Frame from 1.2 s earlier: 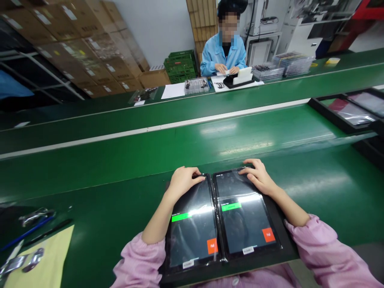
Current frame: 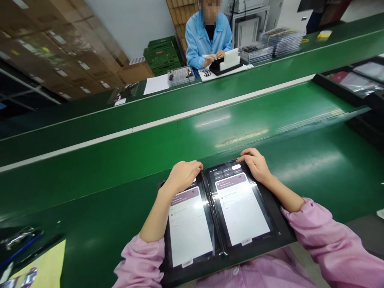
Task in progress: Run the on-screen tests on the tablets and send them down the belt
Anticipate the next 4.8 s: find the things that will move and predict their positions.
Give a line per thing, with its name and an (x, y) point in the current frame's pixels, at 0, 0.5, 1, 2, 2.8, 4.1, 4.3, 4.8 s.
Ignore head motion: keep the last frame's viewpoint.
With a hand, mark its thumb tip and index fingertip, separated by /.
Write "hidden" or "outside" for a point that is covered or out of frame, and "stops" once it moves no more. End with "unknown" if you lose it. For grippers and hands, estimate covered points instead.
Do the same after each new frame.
left hand: (200, 165)/(201, 172) (198, 167)/(202, 170) (203, 178)/(206, 169) (193, 201)/(199, 165) (196, 205)/(202, 166) (200, 198)/(205, 185) (197, 185)/(203, 181) (196, 183)/(204, 175)
right hand: (246, 157)/(235, 162) (243, 153)/(243, 154) (250, 150)/(238, 157) (238, 191)/(233, 154) (237, 184)/(235, 149) (254, 180)/(254, 175) (253, 179)/(251, 170) (254, 176)/(251, 165)

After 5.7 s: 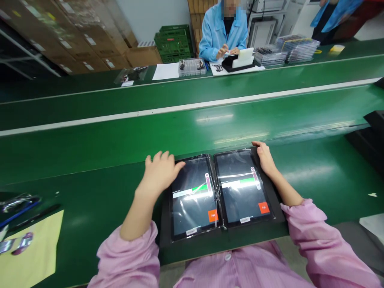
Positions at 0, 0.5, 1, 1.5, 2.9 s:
left hand: (186, 159)/(177, 162) (210, 193)/(216, 195) (220, 202)/(216, 196) (174, 160)/(172, 156) (174, 192)/(169, 157)
right hand: (259, 146)/(251, 143) (260, 148)/(251, 145) (260, 148)/(251, 144) (260, 148)/(251, 145) (252, 170)/(239, 167)

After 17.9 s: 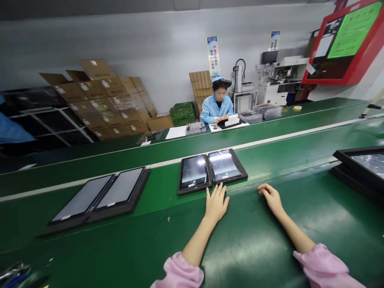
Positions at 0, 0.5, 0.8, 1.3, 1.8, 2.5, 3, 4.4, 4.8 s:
black foam tray with two tablets: (101, 196) (101, 196) (108, 196) (116, 199) (187, 223) (221, 259) stops
right hand: (261, 188)/(259, 190) (259, 190)/(258, 191) (259, 190)/(258, 191) (258, 191)/(256, 191) (235, 209)/(230, 209) (249, 211)/(243, 210) (246, 226)/(242, 232) (250, 237)/(243, 248) (251, 232)/(246, 243)

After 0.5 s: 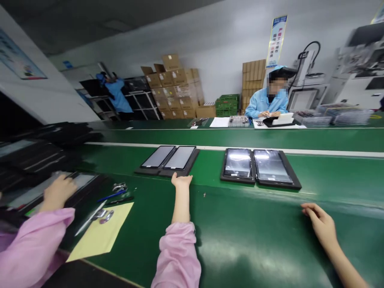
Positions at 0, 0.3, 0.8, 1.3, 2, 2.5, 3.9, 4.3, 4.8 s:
black foam tray with two tablets: (169, 159) (169, 159) (174, 164) (222, 205) (248, 253) stops
right hand: (306, 208)/(303, 208) (306, 208)/(303, 208) (303, 208)/(300, 207) (270, 215)/(262, 211) (289, 225)/(280, 220) (283, 238)/(275, 241) (288, 252)/(274, 257) (289, 248)/(278, 255) (308, 250)/(289, 254)

